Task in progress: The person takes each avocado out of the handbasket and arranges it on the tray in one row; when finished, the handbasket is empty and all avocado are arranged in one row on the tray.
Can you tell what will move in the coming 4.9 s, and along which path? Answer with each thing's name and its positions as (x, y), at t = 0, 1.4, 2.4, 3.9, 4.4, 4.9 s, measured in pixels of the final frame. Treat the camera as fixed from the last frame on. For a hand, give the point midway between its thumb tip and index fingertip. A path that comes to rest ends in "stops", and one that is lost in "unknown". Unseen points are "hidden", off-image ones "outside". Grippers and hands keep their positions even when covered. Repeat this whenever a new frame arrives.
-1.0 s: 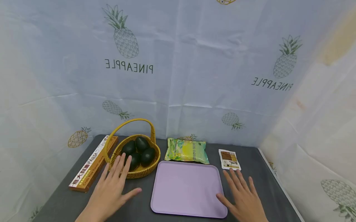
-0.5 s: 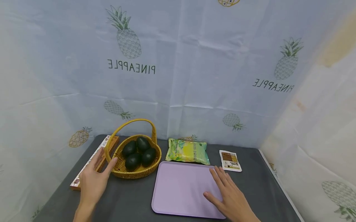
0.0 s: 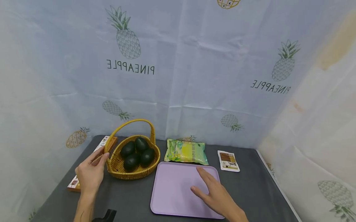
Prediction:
dark green avocado: (147, 157) (147, 157) (147, 158) (147, 155) (154, 154) (165, 171)
right hand: (194, 179) (153, 158) (144, 157) (142, 157) (151, 155) (163, 173)

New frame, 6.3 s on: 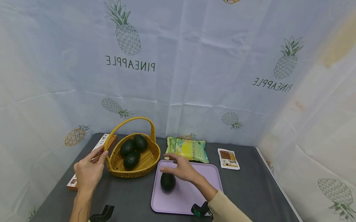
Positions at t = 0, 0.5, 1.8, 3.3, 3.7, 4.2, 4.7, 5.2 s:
dark green avocado: (132, 160) (132, 160) (131, 160) (123, 161) (122, 161) (126, 161) (129, 162) (141, 156)
right hand: (160, 165) (139, 158) (126, 159) (123, 159) (123, 159) (119, 160) (123, 161) (137, 155)

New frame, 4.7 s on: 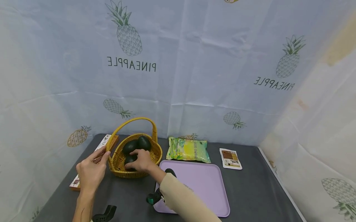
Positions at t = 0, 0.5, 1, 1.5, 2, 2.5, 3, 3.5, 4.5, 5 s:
dark green avocado: (131, 163) (143, 157) (175, 160) (188, 175) (188, 178) stops
right hand: (125, 162) (139, 156) (174, 158) (186, 174) (185, 178) (185, 180) (185, 179) (183, 160) (137, 150) (137, 150)

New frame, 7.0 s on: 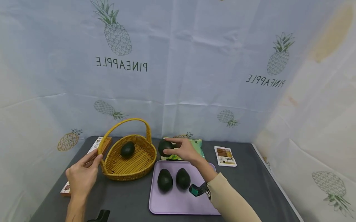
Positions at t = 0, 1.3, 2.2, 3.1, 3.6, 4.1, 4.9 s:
dark green avocado: (166, 148) (199, 173) (200, 180) stops
right hand: (163, 147) (198, 173) (197, 178) (196, 175) (193, 162) (157, 149) (125, 144)

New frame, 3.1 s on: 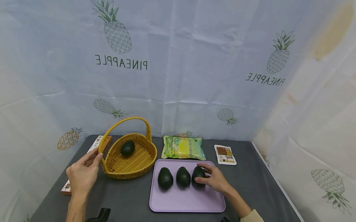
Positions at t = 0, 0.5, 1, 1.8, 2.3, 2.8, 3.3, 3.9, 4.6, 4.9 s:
dark green avocado: (127, 148) (127, 148) (127, 148) (127, 149) (127, 148) (127, 149) (129, 150) (143, 147) (188, 147) (207, 155)
right hand: (196, 174) (193, 161) (157, 148) (125, 143) (124, 148) (124, 149) (123, 151) (137, 146) (186, 146) (206, 154)

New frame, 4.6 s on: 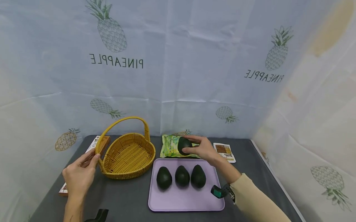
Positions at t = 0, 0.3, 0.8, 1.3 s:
dark green avocado: (185, 146) (205, 153) (215, 170) (215, 176)
right hand: (183, 145) (204, 152) (214, 170) (212, 178)

